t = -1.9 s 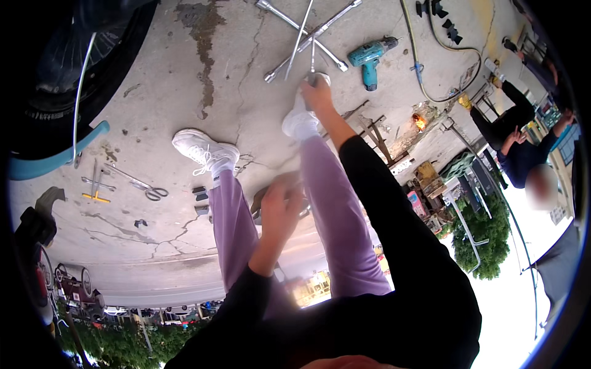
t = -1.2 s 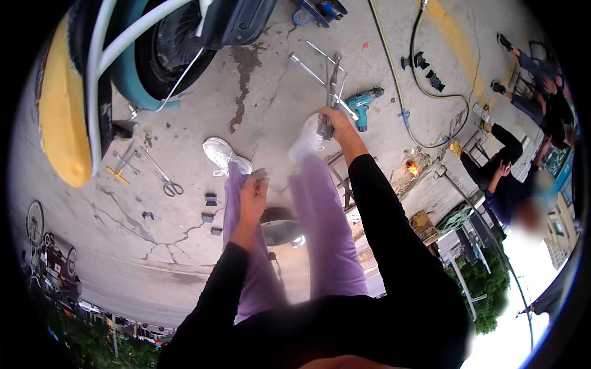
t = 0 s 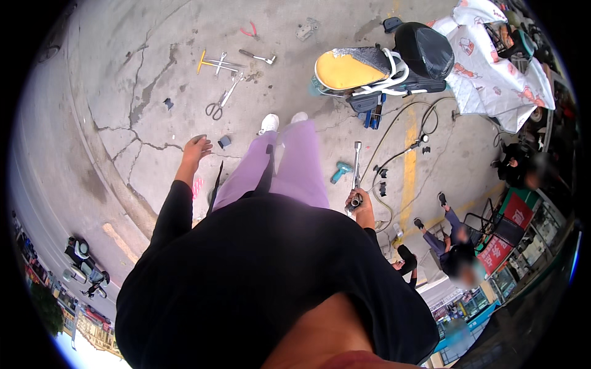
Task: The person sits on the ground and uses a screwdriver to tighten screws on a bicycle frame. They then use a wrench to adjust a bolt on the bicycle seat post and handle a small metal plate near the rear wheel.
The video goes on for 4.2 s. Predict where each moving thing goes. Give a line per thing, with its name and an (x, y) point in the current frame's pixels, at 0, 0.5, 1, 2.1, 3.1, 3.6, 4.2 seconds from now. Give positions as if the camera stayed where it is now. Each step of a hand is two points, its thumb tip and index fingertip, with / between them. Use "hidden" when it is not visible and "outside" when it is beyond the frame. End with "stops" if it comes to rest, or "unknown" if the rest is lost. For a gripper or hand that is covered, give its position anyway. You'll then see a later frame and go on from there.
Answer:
chrome cross wrench and T-handle wrench bunch: (356, 173) (342, 137) (349, 109) outside outside (277, 27) (278, 27)
left hand: (204, 137)/(206, 136) (183, 116)/(180, 109) outside outside outside (327, 37)/(324, 33) (301, 36)/(302, 35)
right hand: (357, 188)/(357, 192) (338, 156)/(338, 160) (333, 128)/(329, 133) outside outside (284, 16)/(285, 15) (282, 18)/(280, 13)

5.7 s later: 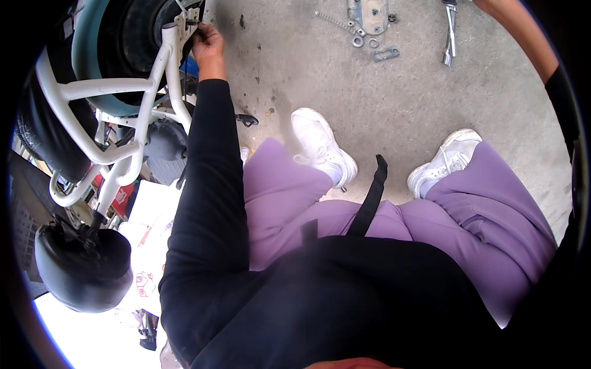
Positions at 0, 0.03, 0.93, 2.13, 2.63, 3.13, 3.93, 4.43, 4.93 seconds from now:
screwdriver with dark gray handle: hidden hidden (430, 24) (422, 10) (422, 10) (422, 10) (422, 10) (422, 10) (419, 4)
small slotted metal plate: (386, 54) (386, 54) (386, 54) (230, 28) (205, 26) (205, 28) hidden hidden hidden
left hand: (189, 32)/(194, 26) (188, 33)/(194, 26) (279, 50)/(257, 33) (230, 99)/(240, 95) (234, 108)/(242, 106) (237, 106)/(246, 103) (241, 107)/(249, 105) (274, 113)/(273, 104) (349, 18)/(347, 16)
right hand: outside outside (422, 14)/(434, 11) (226, 32)/(230, 31) (200, 31)/(208, 32) (198, 31)/(204, 34) (192, 22)/(197, 13) outside (422, 25)/(439, 25)

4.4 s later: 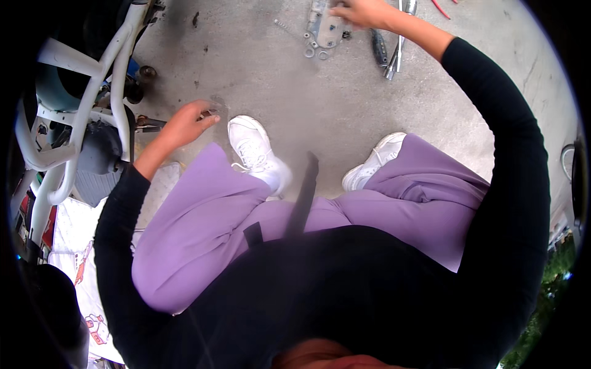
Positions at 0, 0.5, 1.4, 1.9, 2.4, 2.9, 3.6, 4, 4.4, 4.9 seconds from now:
screwdriver with dark gray handle: (377, 37) (374, 26) (291, 30) (259, 32) (234, 34) (203, 37) (200, 30) (211, 30) (207, 35) (207, 33)
small screw: hidden hidden (228, 6) (201, 14) (180, 17) (155, 18) stops
left hand: (216, 119)/(214, 109) (307, 30)/(305, 28) (216, 10)/(222, 9) (191, 15)/(199, 12) (172, 20)/(182, 15) (145, 25)/(155, 15) (166, 27)/(180, 16) (198, 25)/(208, 21) (206, 26)/(208, 31) (209, 28)/(207, 33)
right hand: (334, 12)/(339, 9) (370, 44)/(385, 45) (307, 51)/(310, 45) (280, 48)/(278, 32) (250, 38)/(254, 49) (213, 53)/(218, 39) (213, 30)/(220, 47) (239, 37)/(241, 32) (242, 29)/(231, 39) (251, 28)/(236, 34)

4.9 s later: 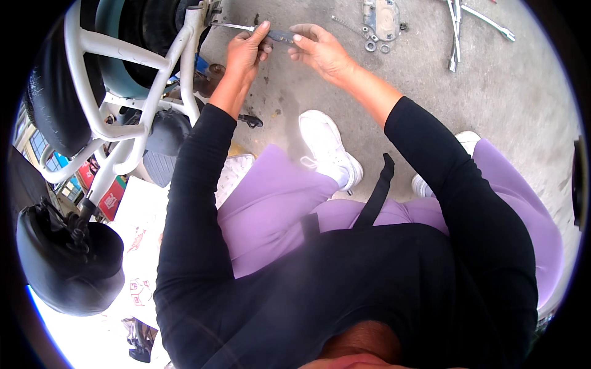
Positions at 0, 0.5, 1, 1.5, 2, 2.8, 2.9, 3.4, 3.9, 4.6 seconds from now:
left hand: (267, 27)/(266, 33) (269, 21)/(274, 24) (270, 22)/(276, 25) (268, 22)/(276, 27) (262, 26)/(270, 32) (259, 26)/(264, 23) (262, 28)/(264, 27) (262, 24)/(265, 27) (359, 24)/(356, 23) outside
right hand: (305, 23)/(293, 31) (302, 27)/(296, 36) (311, 27)/(296, 45) (276, 50)/(292, 28) (278, 43)/(292, 44) (285, 40)/(287, 32) (283, 43)/(285, 36) (274, 48)/(280, 43) outside outside

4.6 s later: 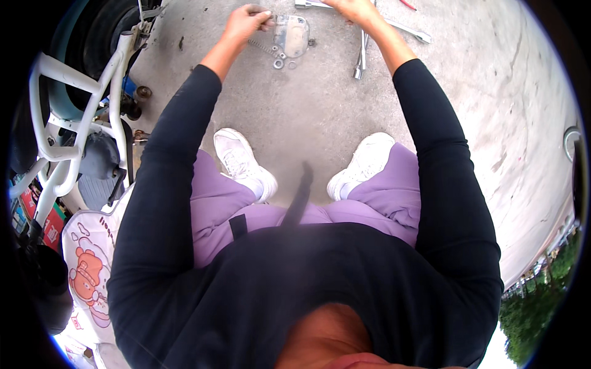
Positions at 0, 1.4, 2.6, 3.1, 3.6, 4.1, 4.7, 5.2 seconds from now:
screwdriver with dark gray handle: hidden (307, 9) (313, 20) (274, 16) (250, 34) (222, 40) (186, 38) (188, 27)
small screw: hidden hidden hidden (234, 16) (201, 22) (174, 24) (146, 28) (139, 32)
left hand: (268, 13)/(270, 13) (204, 37)/(207, 39) (277, 43)/(278, 46) (228, 18)/(234, 17) (196, 25)/(202, 21) (170, 30)/(176, 25) (144, 33)/(148, 26) (164, 31)/(171, 39)
right hand: (325, 1)/(334, 4) (308, 26)/(315, 18) (303, 40)/(309, 34) (272, 31)/(278, 23) (253, 42)/(260, 30) (216, 46)/(229, 53) (187, 46)/(203, 46) (188, 37)/(200, 28)

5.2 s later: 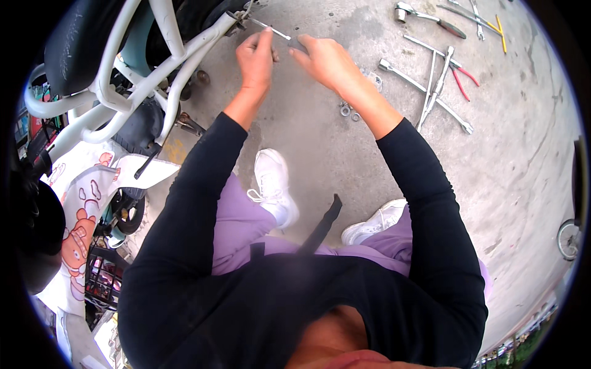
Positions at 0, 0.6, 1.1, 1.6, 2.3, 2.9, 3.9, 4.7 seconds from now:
screwdriver with dark gray handle: (295, 42) (280, 49) (271, 52) (277, 59) (283, 55) (290, 56) (284, 51) (279, 53)
left hand: (271, 33)/(273, 44) outside outside (279, 45)/(279, 55) (282, 40)/(285, 44) (289, 44)/(283, 54) (284, 41)/(292, 43) (286, 46)/(285, 52)
right hand: (294, 53)/(305, 49) (281, 59)/(290, 55) (268, 62)/(274, 63) (286, 43)/(272, 68) (319, 71)/(302, 75) (320, 68)/(311, 66) (293, 80)/(302, 74) (295, 77)/(286, 68)

